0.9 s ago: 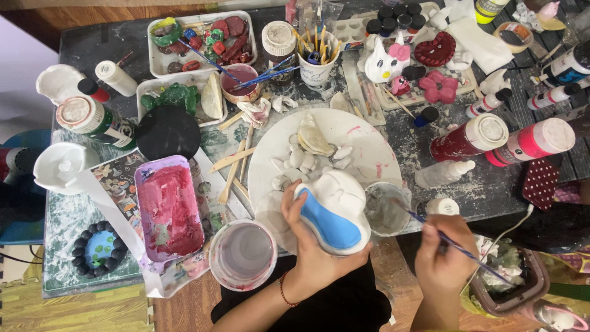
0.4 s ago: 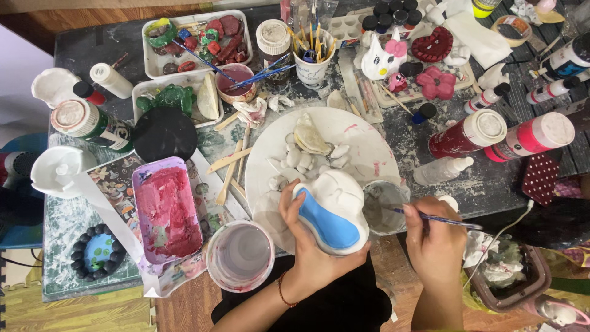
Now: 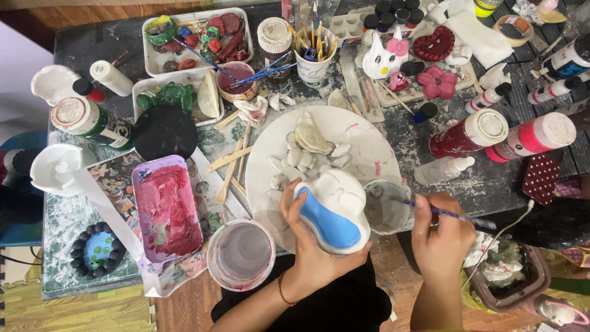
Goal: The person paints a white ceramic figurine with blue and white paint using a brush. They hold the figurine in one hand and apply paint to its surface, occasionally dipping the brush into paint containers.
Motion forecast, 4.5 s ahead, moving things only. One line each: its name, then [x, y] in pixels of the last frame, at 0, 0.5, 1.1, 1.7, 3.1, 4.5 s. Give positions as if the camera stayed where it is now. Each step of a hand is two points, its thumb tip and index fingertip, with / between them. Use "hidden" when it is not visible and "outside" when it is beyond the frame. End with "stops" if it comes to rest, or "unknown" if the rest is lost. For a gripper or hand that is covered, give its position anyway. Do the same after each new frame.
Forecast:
blue-handled paintbrush: [444, 212] [442, 202] [468, 195] [348, 288] [440, 276] [380, 271]
left hand: [365, 242]/[300, 195] [365, 243]/[300, 196] [366, 242]/[301, 196] [365, 241]/[303, 197] [363, 254]/[309, 217] [373, 254]/[304, 218]
right hand: [419, 196]/[430, 199] [427, 187]/[434, 197] [448, 184]/[446, 197] [328, 288]/[345, 280] [471, 286]/[461, 270] [391, 276]/[399, 272]

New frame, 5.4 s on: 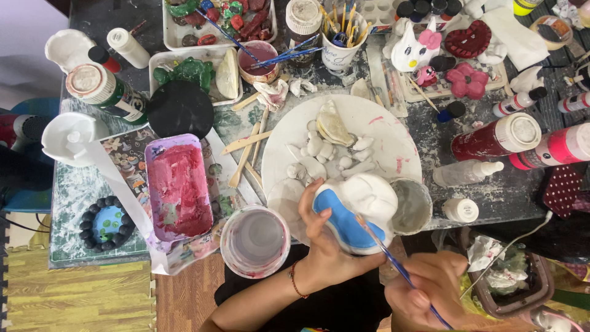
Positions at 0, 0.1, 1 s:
right hand: [423, 292]/[430, 281] [425, 291]/[433, 284] [410, 288]/[416, 279]

